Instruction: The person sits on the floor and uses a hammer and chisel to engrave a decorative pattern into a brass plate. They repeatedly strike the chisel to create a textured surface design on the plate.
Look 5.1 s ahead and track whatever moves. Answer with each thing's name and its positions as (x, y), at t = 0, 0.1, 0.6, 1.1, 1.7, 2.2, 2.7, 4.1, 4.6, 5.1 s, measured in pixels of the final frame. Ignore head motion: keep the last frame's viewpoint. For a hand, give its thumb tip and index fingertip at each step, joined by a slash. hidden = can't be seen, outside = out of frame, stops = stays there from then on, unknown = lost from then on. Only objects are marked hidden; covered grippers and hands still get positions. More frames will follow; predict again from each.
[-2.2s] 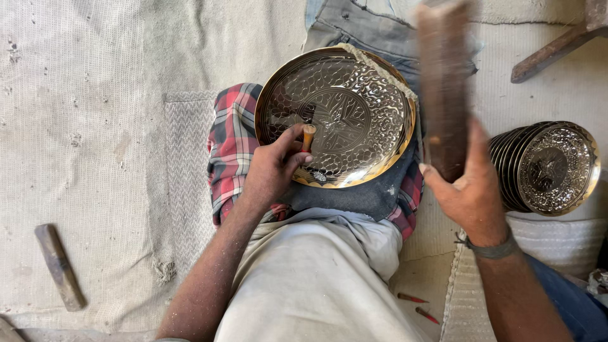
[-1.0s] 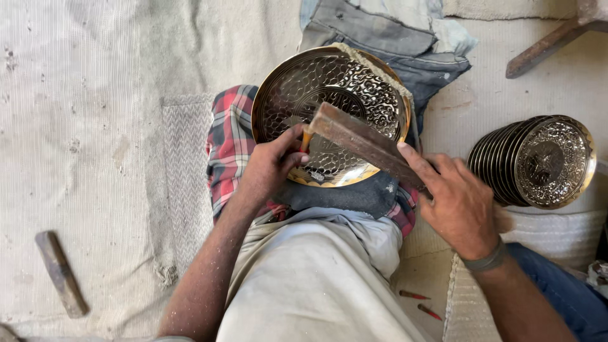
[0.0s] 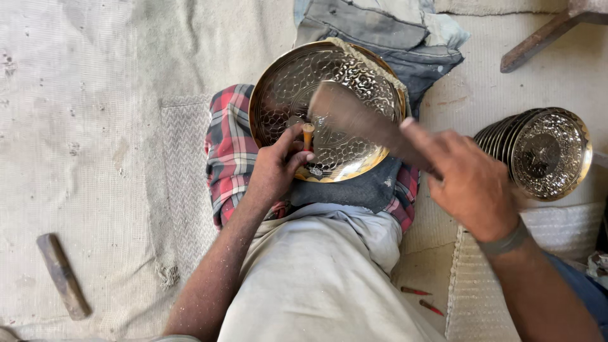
long wooden mallet: (399, 144) (391, 145) (423, 97) (473, 115) (380, 116) (387, 134) (383, 115) (387, 148) (426, 96) (375, 127)
orange-handled chisel: (308, 141) (306, 144) (280, 125) (299, 141) (301, 141) (302, 140) (300, 138) (305, 144) (283, 131) (291, 139)
left hand: (309, 156)/(302, 128) (310, 156)/(303, 127) (290, 138)/(276, 109) (306, 155)/(292, 129) (308, 155)/(295, 129) (309, 153)/(297, 126) (305, 153)/(295, 125) (309, 157)/(303, 129) (293, 146)/(281, 116) (296, 146)/(282, 121)
right hand: (420, 170)/(408, 115) (425, 179)/(403, 128) (389, 147)/(419, 107) (385, 150)/(418, 122) (403, 152)/(398, 106) (415, 161)/(412, 116) (409, 163)/(408, 117) (411, 176)/(416, 131) (390, 140)/(414, 114) (398, 151)/(406, 115)

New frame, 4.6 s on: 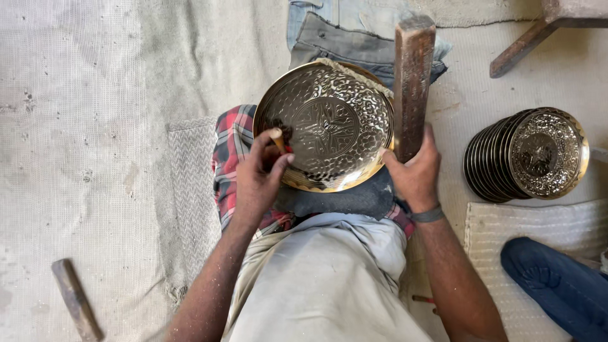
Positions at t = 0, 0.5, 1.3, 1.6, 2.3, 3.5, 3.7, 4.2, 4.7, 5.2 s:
long wooden mallet: (411, 103) (366, 135) (377, 131) (361, 103) (372, 122) (385, 140) (390, 136) (391, 141) (378, 111) (391, 134)
orange-handled chisel: (281, 144) (289, 151) (287, 147) (287, 145) (289, 145) (290, 145) (291, 143) (293, 144) (303, 146) (282, 139)
left hand: (291, 157)/(278, 130) (294, 158)/(279, 135) (296, 157)/(280, 133) (296, 157)/(282, 135) (297, 155)/(282, 132) (296, 155)/(284, 126) (296, 154)/(285, 129) (298, 156)/(288, 132) (306, 159)/(297, 133) (288, 151)/(279, 129)
right hand: (382, 146)/(403, 120) (390, 156)/(393, 121) (394, 144)/(377, 106) (388, 145)/(377, 100) (391, 137)/(379, 105) (403, 154)/(388, 115) (407, 155)/(399, 114) (401, 153)/(391, 112) (401, 148)/(397, 105) (416, 164)/(421, 127)

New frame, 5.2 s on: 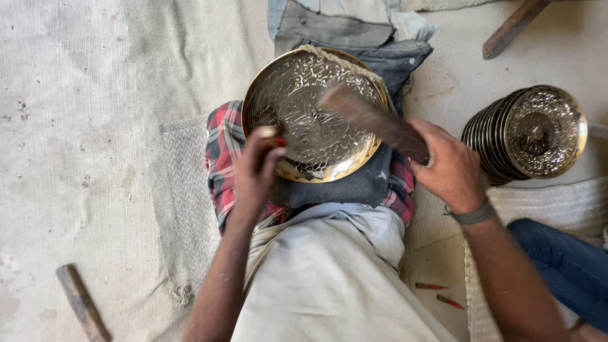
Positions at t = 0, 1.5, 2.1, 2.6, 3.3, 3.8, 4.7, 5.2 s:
long wooden mallet: (385, 128) hidden hidden hidden (410, 190) (410, 190) (410, 190) (434, 164)
orange-handled chisel: (275, 139) (236, 131) (296, 40) (287, 27) (271, 1) (268, 32) (258, 123) (325, 98)
engraved brass plate: (315, 115) (310, 123) (309, 114) (323, 91) (324, 67) (325, 78) (311, 86) (311, 86)
braided rope: (344, 64) (344, 64) (348, 66) (346, 51) (339, 35) (334, 39) (329, 58) (329, 58)
left hand: (282, 150)/(271, 128) (251, 136)/(244, 116) (297, 53)/(299, 27) (298, 39)/(282, 30) (279, 16)/(273, 9) (287, 42)/(272, 26) (264, 129)/(259, 109) (326, 118)/(329, 86)
right hand: (411, 157)/(415, 119) (382, 152)/(378, 151) (380, 111)/(388, 83) (382, 63)/(391, 51) (389, 57)/(395, 34) (379, 67)/(383, 52) (414, 151)/(420, 142) (415, 183)/(427, 175)

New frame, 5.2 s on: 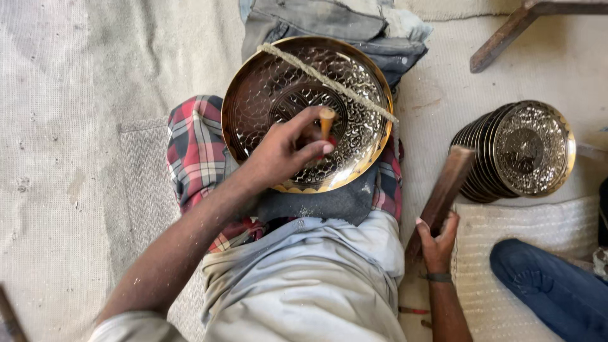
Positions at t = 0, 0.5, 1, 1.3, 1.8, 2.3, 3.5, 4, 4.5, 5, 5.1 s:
long wooden mallet: (441, 201) (424, 184) (458, 150) (446, 166) (502, 154) (520, 122) (430, 167) (429, 153) (429, 120) (423, 139) (422, 159)
orange-handled chisel: (326, 128) (345, 140) (347, 140) (347, 138) (347, 133) (345, 136) (344, 141) (326, 131) (319, 139) stops
left hand: (328, 151)/(330, 115) (341, 159)/(353, 125) (340, 158)/(353, 124) (342, 156)/(355, 123) (342, 151)/(353, 117) (342, 156)/(352, 122) (341, 154)/(358, 124) (328, 146)/(330, 115) (320, 157)/(318, 121) stops
right hand: (418, 221)/(430, 212) (424, 213)/(458, 176) (452, 201)/(464, 155) (452, 204)/(457, 160) (452, 194)/(504, 148) (447, 185)/(503, 132) (451, 204)/(461, 159) (430, 194)/(449, 142) (432, 166)/(459, 115) (443, 186)/(442, 134) (447, 188)/(436, 140)

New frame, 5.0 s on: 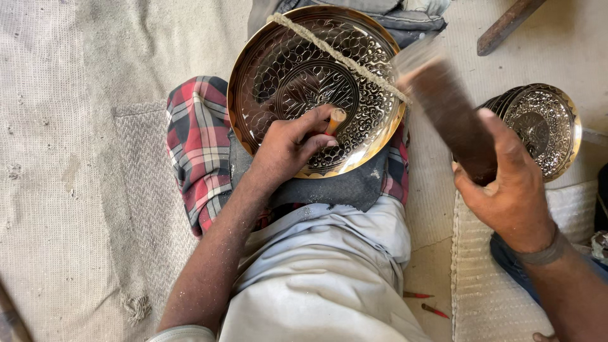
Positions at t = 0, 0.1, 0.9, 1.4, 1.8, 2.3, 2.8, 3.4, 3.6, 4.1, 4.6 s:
long wooden mallet: (456, 123) (452, 144) (454, 127) (426, 156) (433, 146) (429, 165) (521, 148) (454, 172) (460, 169) (426, 178) (512, 177)
orange-handled chisel: (333, 124) (332, 124) (331, 123) (346, 131) (348, 132) (349, 136) (352, 130) (361, 145) (360, 146) (361, 146) (360, 140)
left hand: (332, 143)/(333, 105) (332, 144)/(334, 105) (331, 140)/(332, 103) (340, 147)/(358, 114) (342, 148)/(359, 115) (342, 151)/(362, 118) (343, 148)/(360, 115) (347, 158)/(376, 133) (348, 159)/(377, 136) (350, 156)/(379, 137) (350, 154)/(380, 129)
right hand: (456, 174)/(463, 121) (459, 175)/(456, 126) (451, 170)/(486, 111) (421, 190)/(448, 147) (440, 175)/(456, 134) (435, 190)/(455, 146) (449, 183)/(485, 153) (423, 195)/(453, 165) (422, 197)/(452, 167) (424, 201)/(453, 173) (437, 197)/(475, 176)

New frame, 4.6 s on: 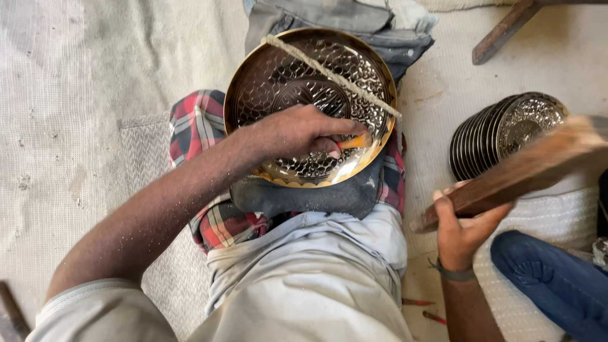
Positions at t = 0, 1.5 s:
long wooden mallet: (508, 179) (417, 175)
orange-handled chisel: (351, 143) (339, 146)
left hand: (341, 157)/(370, 131) (330, 161)/(349, 134)
right hand: (433, 200)/(471, 179) (418, 200)/(449, 154)

